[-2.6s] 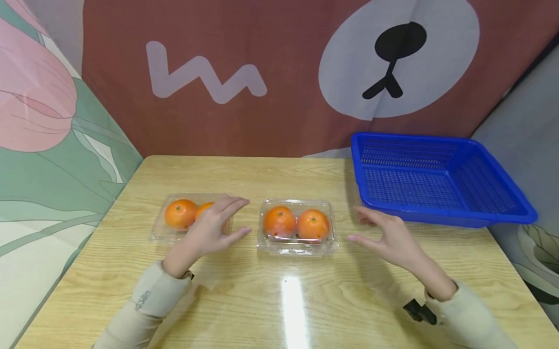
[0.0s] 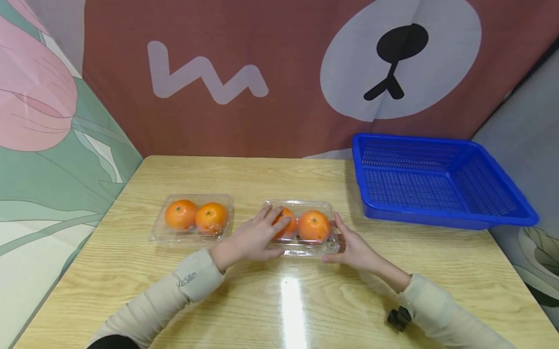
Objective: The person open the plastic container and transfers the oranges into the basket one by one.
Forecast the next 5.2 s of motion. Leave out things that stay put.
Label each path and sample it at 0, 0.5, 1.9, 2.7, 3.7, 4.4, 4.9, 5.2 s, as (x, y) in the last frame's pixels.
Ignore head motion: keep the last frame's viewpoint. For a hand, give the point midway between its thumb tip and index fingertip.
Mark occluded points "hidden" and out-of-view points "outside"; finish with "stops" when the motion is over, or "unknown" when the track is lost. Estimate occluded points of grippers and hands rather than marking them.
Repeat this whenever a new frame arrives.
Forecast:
left hand: (291, 235) (290, 234) (290, 227) (288, 232) (276, 218) (270, 201) (265, 194) (263, 199)

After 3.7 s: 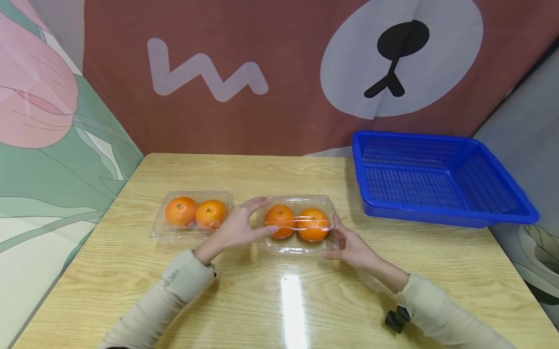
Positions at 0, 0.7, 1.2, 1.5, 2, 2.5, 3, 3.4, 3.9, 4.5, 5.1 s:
clear plastic clamshell container: (299, 224) (299, 222) (299, 220) (299, 216) (299, 210) (297, 205) (297, 209) stops
left hand: (275, 216) (270, 198) (264, 191) (263, 196) (264, 198) (267, 197) (269, 198) (267, 199) (260, 209) (264, 220) (264, 220)

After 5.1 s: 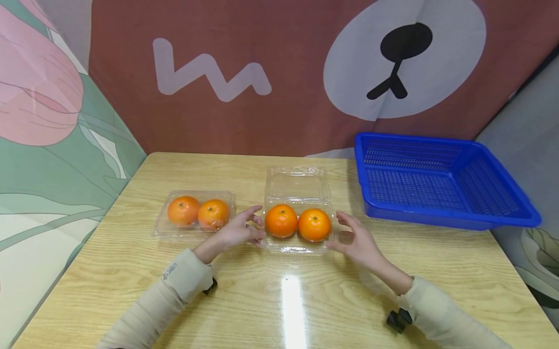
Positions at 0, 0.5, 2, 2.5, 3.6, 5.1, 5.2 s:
orange: (314, 225) (314, 225) (315, 224) (316, 223) (317, 219) (341, 180) (344, 177)
right hand: (333, 229) (323, 224) (315, 224) (316, 222) (318, 217) (342, 177) (346, 173)

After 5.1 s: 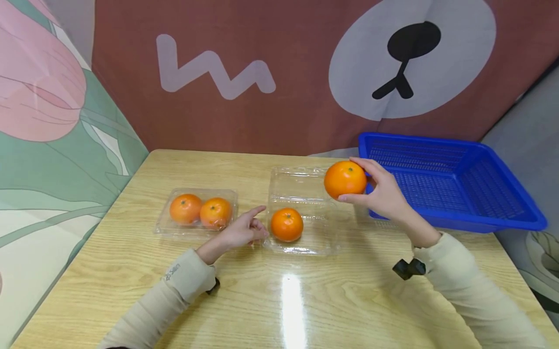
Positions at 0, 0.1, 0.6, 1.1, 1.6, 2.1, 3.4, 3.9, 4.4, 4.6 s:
orange: (345, 180) (348, 177) (366, 164) (384, 150) (398, 143) (413, 130) (399, 139) (396, 145) (392, 152) (388, 152)
right hand: (346, 178) (350, 174) (369, 159) (387, 143) (401, 135) (416, 121) (401, 134) (398, 141) (393, 149) (390, 149)

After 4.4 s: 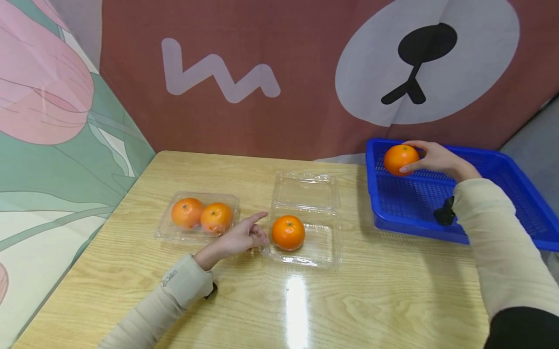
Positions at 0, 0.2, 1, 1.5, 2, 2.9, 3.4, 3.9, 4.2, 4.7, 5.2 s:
orange: (402, 160) (398, 159) (391, 173) (389, 176) (390, 178) (389, 183) stops
right hand: (403, 156) (400, 156) (393, 170) (390, 175) (392, 177) (396, 179) (399, 171) (402, 164) (403, 160) (407, 156) (405, 152)

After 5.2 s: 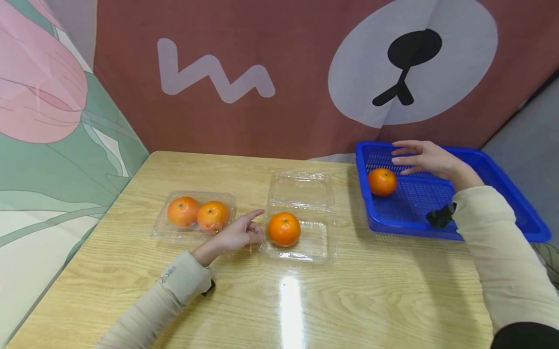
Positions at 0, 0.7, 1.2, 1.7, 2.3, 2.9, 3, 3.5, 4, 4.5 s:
right hand: (395, 152) (393, 148) (388, 152) (377, 161) (361, 176) (348, 193) (346, 197) (336, 211) (327, 217) (315, 221)

